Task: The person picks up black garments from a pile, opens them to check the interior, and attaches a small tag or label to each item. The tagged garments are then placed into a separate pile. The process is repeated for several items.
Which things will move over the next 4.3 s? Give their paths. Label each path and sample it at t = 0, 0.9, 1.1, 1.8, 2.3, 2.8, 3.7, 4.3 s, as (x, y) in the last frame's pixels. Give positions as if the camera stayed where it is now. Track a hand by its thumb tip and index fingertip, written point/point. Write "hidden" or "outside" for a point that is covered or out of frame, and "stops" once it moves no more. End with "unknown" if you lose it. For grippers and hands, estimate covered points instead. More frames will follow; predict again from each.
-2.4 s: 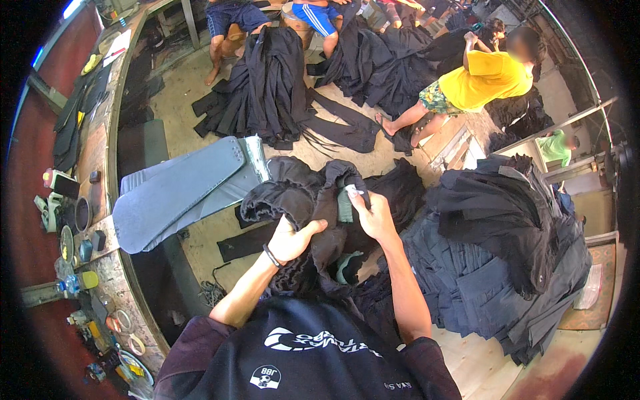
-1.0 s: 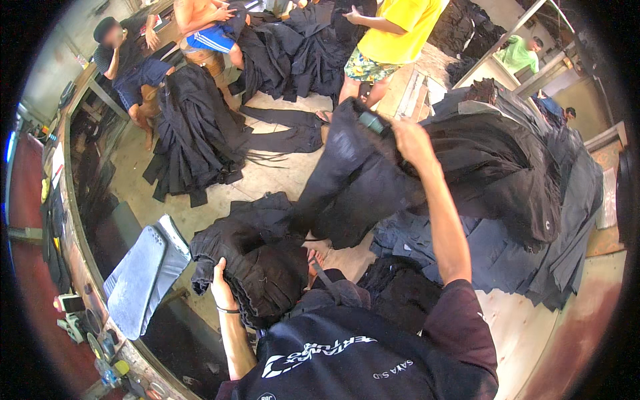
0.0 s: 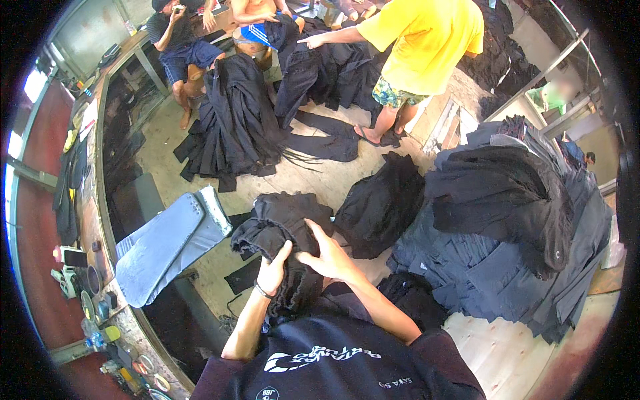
black pants: hidden (294, 253) (292, 254) (314, 239) (380, 200) (393, 177) (366, 215) hidden
bundle of black pants: (280, 250) (229, 241) (221, 240) (246, 241) (283, 248) (284, 241) (265, 249) (286, 234)
left hand: (289, 244)/(286, 229) (257, 250)/(250, 234) (250, 252)/(241, 233) (276, 249)/(266, 232) (277, 237)/(265, 227) (280, 242)/(268, 231) (283, 247)/(292, 244) (256, 233)/(256, 236)
right hand: (298, 254)/(308, 218) (337, 227)/(344, 214) (333, 229)/(354, 214) (341, 228)/(348, 221) (421, 158)/(418, 152) (416, 186)/(413, 184) (279, 269)/(293, 233) (331, 230)/(330, 219)

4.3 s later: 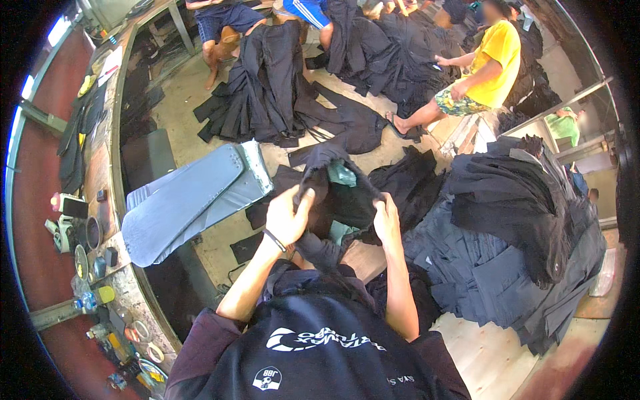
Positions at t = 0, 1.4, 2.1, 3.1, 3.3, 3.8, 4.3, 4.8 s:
bundle of black pants: (335, 200) (346, 207) (429, 164) hidden hidden hidden hidden hidden
left hand: (313, 193)/(308, 197) (328, 194)/(323, 195) (389, 239)/(388, 219) (480, 349)/(525, 285) (448, 373)/(502, 321) (507, 274)/(518, 255) (579, 321)/(574, 320) (430, 240)/(428, 239)
right hand: (375, 203)/(373, 193) (363, 207)/(369, 194) (473, 144)/(471, 136) (349, 255)/(352, 251) (353, 266)/(356, 263) (362, 267)/(365, 265) (516, 241)/(521, 240) (558, 264)/(552, 281)

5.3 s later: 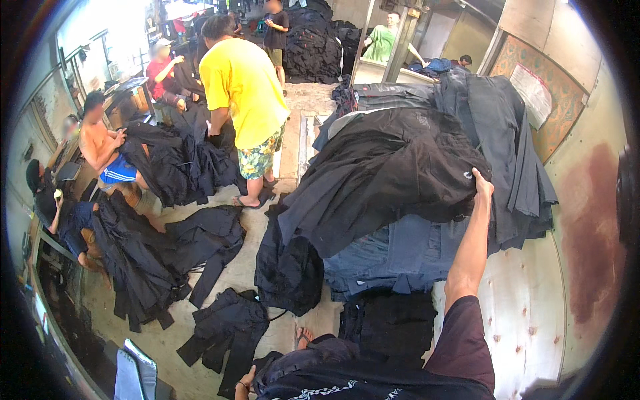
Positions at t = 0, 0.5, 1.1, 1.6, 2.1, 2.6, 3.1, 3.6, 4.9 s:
bundle of black pants: (400, 170) (394, 173) (185, 230) (206, 379) (217, 361) (205, 360) (213, 364) (212, 362) (194, 377)
left hand: (259, 366)/(255, 378) (262, 354)/(255, 357) (154, 296)/(190, 277) (191, 370)/(203, 361) (209, 361)/(213, 357) (205, 363)/(201, 350) (211, 360)/(208, 350) (208, 361)/(205, 351) (196, 371)/(192, 357)
right hand: (472, 168)/(478, 177) (466, 118)/(473, 119) (231, 297)/(208, 261) (252, 398)/(224, 388) (170, 371)/(164, 352) unknown

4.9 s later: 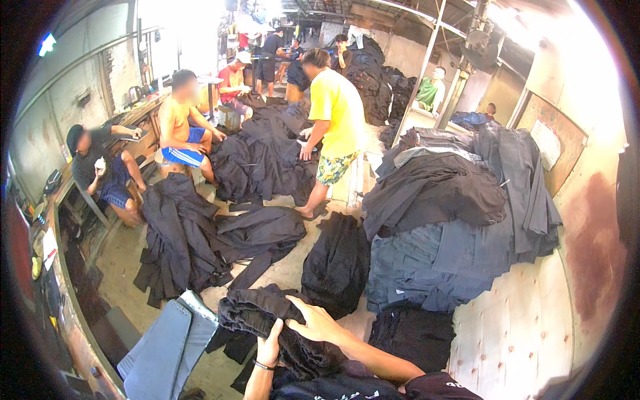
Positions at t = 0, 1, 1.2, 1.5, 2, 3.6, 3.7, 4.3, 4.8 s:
bundle of black pants: (280, 328) (230, 304) (218, 306) (210, 307) (257, 323) (248, 320) (247, 320) (243, 315) (248, 310)
black pants: hidden (290, 291) (277, 301) (270, 303) (311, 314) (310, 336) (309, 335) (308, 335) (315, 335)
left hand: (280, 323)/(276, 312) (257, 312)/(252, 301) (243, 314)/(238, 300) (237, 316)/(233, 308) (270, 331)/(268, 314) (277, 326)/(264, 307) (276, 324)/(263, 306) (268, 320)/(261, 308) (274, 318)/(269, 308)
right hand: (287, 321)/(289, 297) (312, 268)/(310, 266) (299, 288)/(299, 280) (292, 320)/(293, 304) (287, 339)/(259, 300) (293, 314)/(291, 303) (294, 313)/(290, 302) (305, 336)/(303, 317) (311, 321)/(309, 316)

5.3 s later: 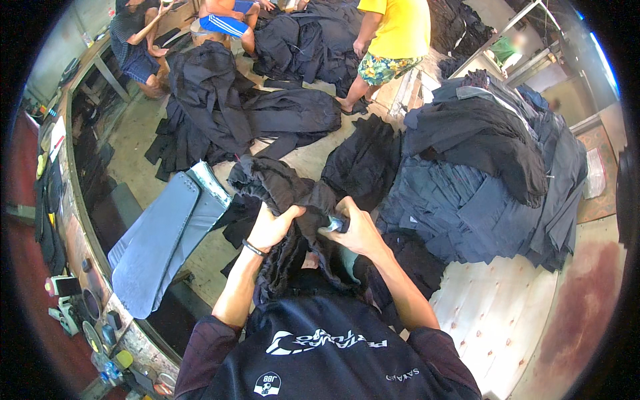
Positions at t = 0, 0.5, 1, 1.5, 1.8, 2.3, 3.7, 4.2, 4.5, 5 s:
bundle of black pants: (272, 192) (284, 180) (291, 188) (300, 200) (301, 206) (292, 221) (242, 208) (229, 206) (236, 201) (241, 200)
black pants: (335, 240) (348, 231) (337, 203) (373, 141) (403, 115) (375, 154) hidden hidden hidden hidden
black pants: hidden hidden hidden hidden hidden hidden (296, 222) (295, 221) (301, 218) (299, 208)
left hand: (301, 209)/(297, 195) (312, 193)/(306, 179) (298, 186)/(291, 178) (300, 191)/(290, 187) (293, 204)/(280, 201) (288, 217)/(272, 213) (284, 218)/(281, 201) (261, 210)/(256, 198) (270, 209)/(265, 194) (269, 204)/(266, 193)
right hand: (327, 228)/(337, 214) (352, 212)/(344, 198) (345, 197)/(343, 182) (405, 102)/(399, 91) (423, 66)/(420, 56) (324, 216)/(324, 212) (305, 186)/(298, 165) (313, 186)/(313, 162) (319, 176)/(315, 165) (325, 172)/(324, 164)

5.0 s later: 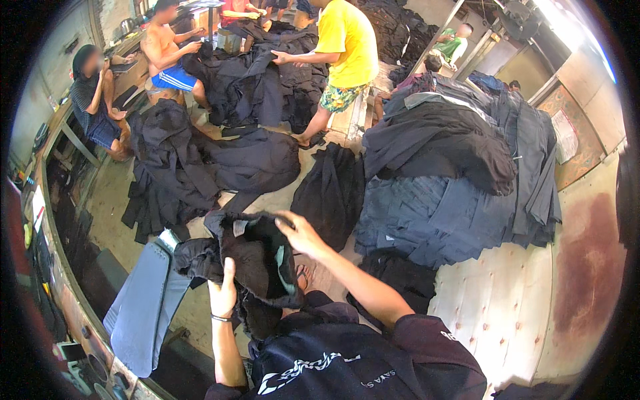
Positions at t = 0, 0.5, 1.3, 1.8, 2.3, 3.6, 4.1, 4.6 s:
bundle of black pants: (205, 262) (240, 272) (267, 240) (285, 217) (268, 242) (280, 227) (349, 157) hidden
black pants: (260, 260) (345, 119) (350, 176) hidden hidden hidden hidden hidden
left hand: (230, 262)/(227, 251) (223, 260)/(218, 254) (250, 227)/(256, 231) (252, 205)/(245, 213) (245, 223)/(244, 237) (256, 250)/(258, 245) (255, 327)/(252, 335) (233, 277)/(234, 282)
right hand: (277, 221)/(277, 213) (366, 79)/(362, 73) (264, 246)/(265, 216) (315, 204)/(316, 195) (280, 214)/(279, 196) (297, 195)/(296, 188) (381, 143)/(378, 128) (359, 212)/(361, 209)

